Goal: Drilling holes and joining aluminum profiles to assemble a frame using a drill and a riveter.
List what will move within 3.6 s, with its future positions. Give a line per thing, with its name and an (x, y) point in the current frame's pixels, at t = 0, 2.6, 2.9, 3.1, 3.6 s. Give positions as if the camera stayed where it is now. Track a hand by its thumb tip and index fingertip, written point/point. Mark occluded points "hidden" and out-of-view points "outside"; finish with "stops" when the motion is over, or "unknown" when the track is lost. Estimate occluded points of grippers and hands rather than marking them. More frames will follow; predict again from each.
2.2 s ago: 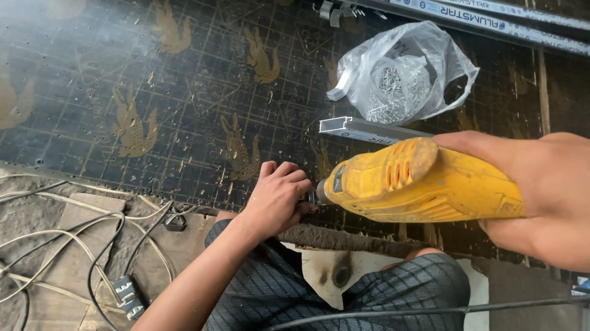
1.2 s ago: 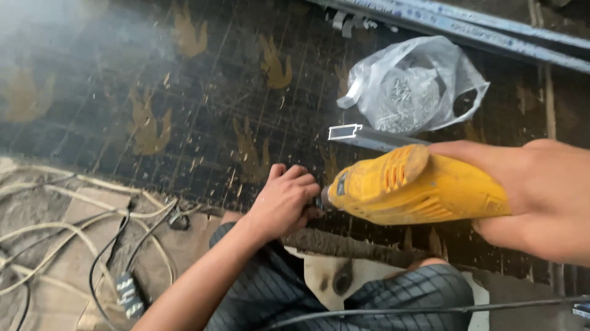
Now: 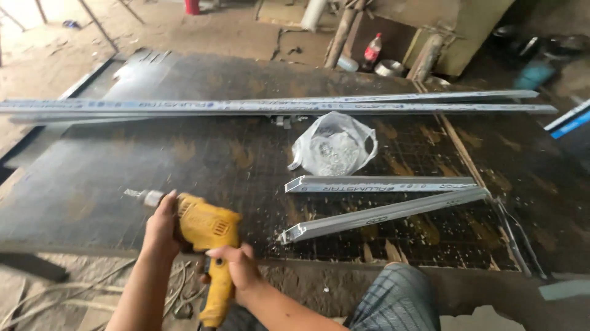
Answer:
yellow electric drill: (207, 228) (201, 203) stops
black hand riveter: (516, 237) hidden hidden (359, 277) (335, 272)
left hand: (178, 192)/(185, 202) (350, 145)/(350, 138) (345, 213)/(344, 213) (324, 219)/(322, 226) (304, 225)/(303, 226)

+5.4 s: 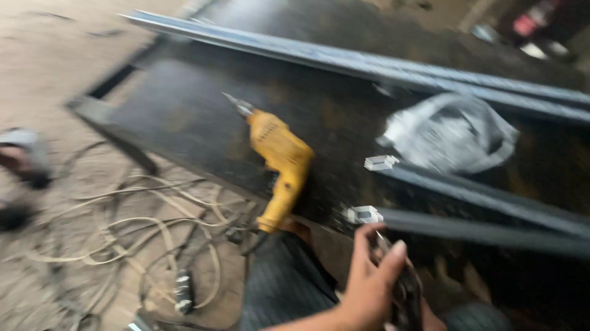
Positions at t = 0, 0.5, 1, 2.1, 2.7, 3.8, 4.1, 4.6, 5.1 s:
short aluminum profile: (479, 232) (490, 228) (417, 87) (388, 72) (350, 48) (285, 56) (240, 65) (222, 130) (231, 173)
black hand riveter: (404, 290) (474, 310) (433, 270) (421, 259) (424, 196) (411, 204) (402, 207) (429, 222) (408, 225)
left hand: (399, 247)/(388, 226) (412, 214)/(415, 209) (430, 142)/(412, 126) (415, 124)/(402, 117) (396, 91)/(377, 96) (351, 119)/(342, 124) (333, 130)/(328, 141) (324, 162)/(323, 165) (315, 178)/(316, 180)
right hand: (389, 324)/(402, 292) (492, 322)/(457, 286) (438, 276)/(407, 265) (432, 264)/(397, 258) (397, 208)/(420, 229) (400, 232)/(414, 227) (390, 228)/(406, 230) (440, 248)/(445, 242) (405, 243)/(420, 241)

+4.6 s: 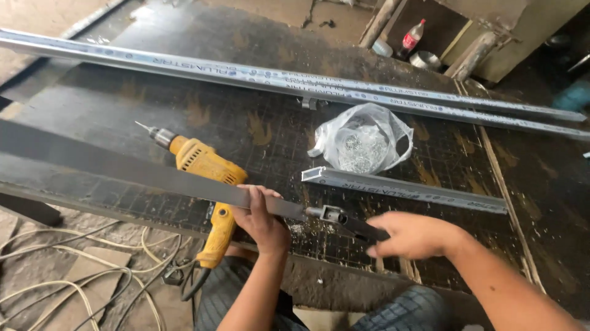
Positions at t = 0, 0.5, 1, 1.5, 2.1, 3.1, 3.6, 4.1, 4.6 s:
short aluminum profile: (129, 170) (158, 205) (148, 224) (179, 200) (172, 194) (446, 173) (438, 201) (439, 195) (439, 195)
short aluminum profile: (404, 189) (404, 189) (404, 189) (404, 189) (404, 189) (404, 189) (404, 189) (409, 171) (404, 184)
black hand riveter: (355, 226) (340, 229) (353, 236) (347, 232) (372, 222) (562, 296) (563, 288) stops
left hand: (252, 186)/(251, 189) (244, 205)/(246, 206) (246, 212)/(245, 211) (251, 205)/(250, 203) (254, 196)/(249, 198) (328, 232)/(311, 199) (365, 198)/(370, 180) (341, 168)/(336, 153) (348, 187)/(337, 178)
right hand: (368, 247)/(372, 240) (341, 247)/(353, 242) (368, 265)/(374, 263) (347, 267)/(354, 244) (361, 249)/(373, 250) (509, 262)/(538, 261) (447, 236)/(461, 222) (435, 227)/(446, 221) (435, 227)/(448, 215)

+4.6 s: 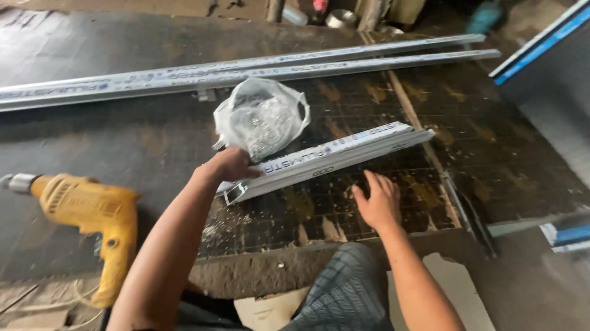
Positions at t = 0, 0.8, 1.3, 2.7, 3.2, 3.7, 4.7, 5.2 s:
yellow electric drill: (92, 207) (92, 207) (92, 207) (100, 214) (77, 216) (62, 206) (74, 208) (87, 210)
short aluminum profile: (332, 166) (328, 165) (333, 149) stops
short aluminum profile: (318, 154) (302, 142) (309, 193) (321, 207) (321, 207) (321, 207) (321, 207) (329, 210)
small metal corner bracket: hidden hidden hidden hidden hidden (215, 93) (222, 209) (235, 204)
left hand: (261, 175)/(251, 169) (203, 202)/(195, 186) (215, 235)/(211, 216) (121, 180)/(115, 187) (118, 192)/(114, 197) (112, 192)/(111, 198) (123, 189)/(118, 190) (218, 207)/(222, 200)
right hand: (354, 188)/(366, 172) (342, 169)/(346, 149) (416, 181)/(445, 169) (343, 244)/(351, 238) (221, 185)/(225, 172) (197, 98)/(212, 83) (193, 199)/(197, 191) (295, 223)/(287, 207)

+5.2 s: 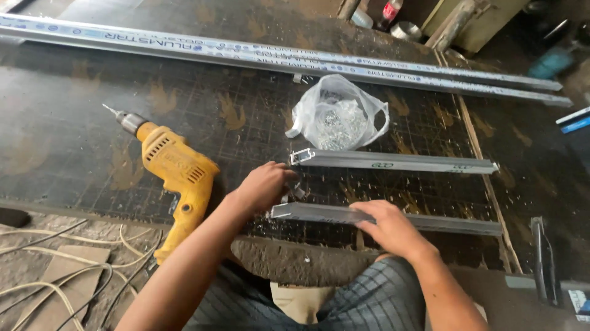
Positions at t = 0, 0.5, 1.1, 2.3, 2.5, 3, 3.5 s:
short aluminum profile: (387, 220) (407, 220) (406, 221) (412, 225) stops
small metal corner bracket: (285, 197) (296, 206) (282, 196) (299, 216) (299, 216) hidden hidden
left hand: (286, 190)/(291, 185) (288, 206)/(294, 199) (292, 205)/(295, 198) (297, 227)/(298, 213) (295, 229)/(298, 216) (274, 206)/(273, 179) (202, 140)/(132, 137)
right hand: (360, 224)/(353, 207) (371, 230)/(367, 207) (370, 230)/(368, 209) (375, 232)/(370, 216) (375, 233)/(370, 216) (379, 234)/(373, 207) (379, 226)/(378, 212)

